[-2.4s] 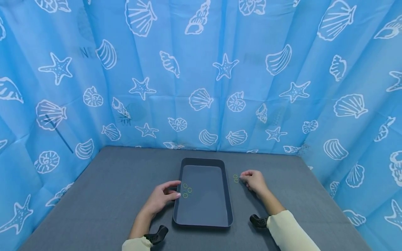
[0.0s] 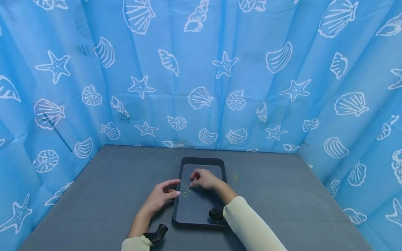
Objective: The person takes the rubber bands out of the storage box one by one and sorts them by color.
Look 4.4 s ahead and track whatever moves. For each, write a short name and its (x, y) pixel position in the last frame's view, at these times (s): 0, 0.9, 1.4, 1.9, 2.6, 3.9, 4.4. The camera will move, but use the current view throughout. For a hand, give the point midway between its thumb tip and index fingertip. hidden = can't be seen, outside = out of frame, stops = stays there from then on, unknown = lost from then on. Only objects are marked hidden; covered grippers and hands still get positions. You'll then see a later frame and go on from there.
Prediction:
yellow rubber band: (189, 189) (189, 189) (189, 187) (195, 175) (216, 169) (237, 185) (237, 185)
right hand: (194, 182) (192, 188) (193, 185) (199, 172) (221, 167) (242, 183) (242, 185)

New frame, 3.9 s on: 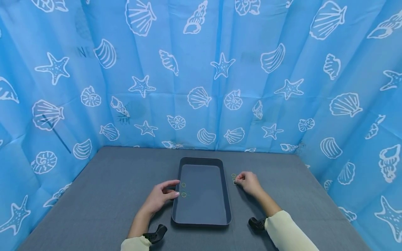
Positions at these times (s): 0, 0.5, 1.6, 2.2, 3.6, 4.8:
right hand: (240, 181) (241, 182) (239, 172) (225, 160) (191, 177) (186, 185)

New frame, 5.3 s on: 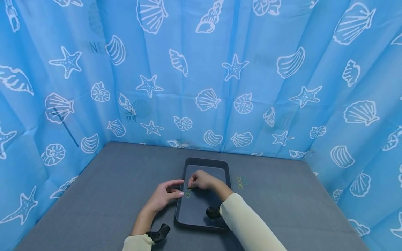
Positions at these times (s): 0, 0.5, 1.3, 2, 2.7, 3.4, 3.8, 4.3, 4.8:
yellow rubber band: (189, 187) (190, 187) (210, 180) (235, 185) (246, 195) (243, 192) stops
right hand: (193, 187) (194, 185) (214, 177) (240, 182) (251, 193) (247, 192) (248, 191) (248, 188) (246, 180)

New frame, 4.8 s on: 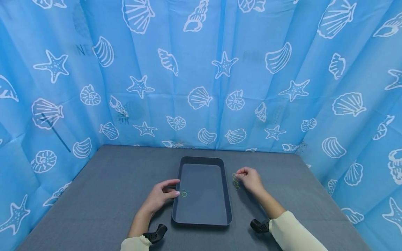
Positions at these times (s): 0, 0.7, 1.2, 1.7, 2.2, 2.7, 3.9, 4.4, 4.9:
green rubber band: hidden hidden hidden hidden (187, 191) (187, 191) (188, 192) (196, 181) (211, 172)
right hand: (241, 176) (226, 166) (212, 169) (200, 177) (192, 185) (191, 191) (193, 189) (201, 178) (215, 171)

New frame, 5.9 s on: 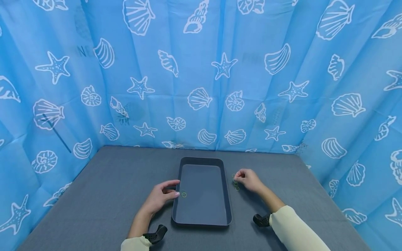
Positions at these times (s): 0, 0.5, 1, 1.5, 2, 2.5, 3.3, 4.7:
green rubber band: (234, 181) (240, 184) stops
right hand: (239, 179) (245, 183) (246, 184) (247, 182) (244, 173) (232, 169) (203, 175) (187, 190)

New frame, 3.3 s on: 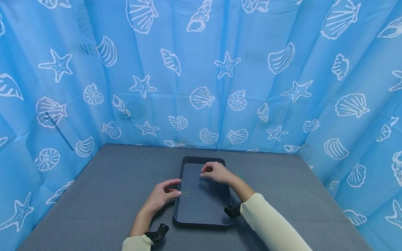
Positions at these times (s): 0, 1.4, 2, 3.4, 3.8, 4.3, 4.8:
green rubber band: (185, 193) (185, 192) (186, 191) (208, 178) (220, 178) (233, 182) (240, 187)
right hand: (205, 174) (188, 189) (189, 189) (212, 175) (225, 176) (238, 181) (244, 186)

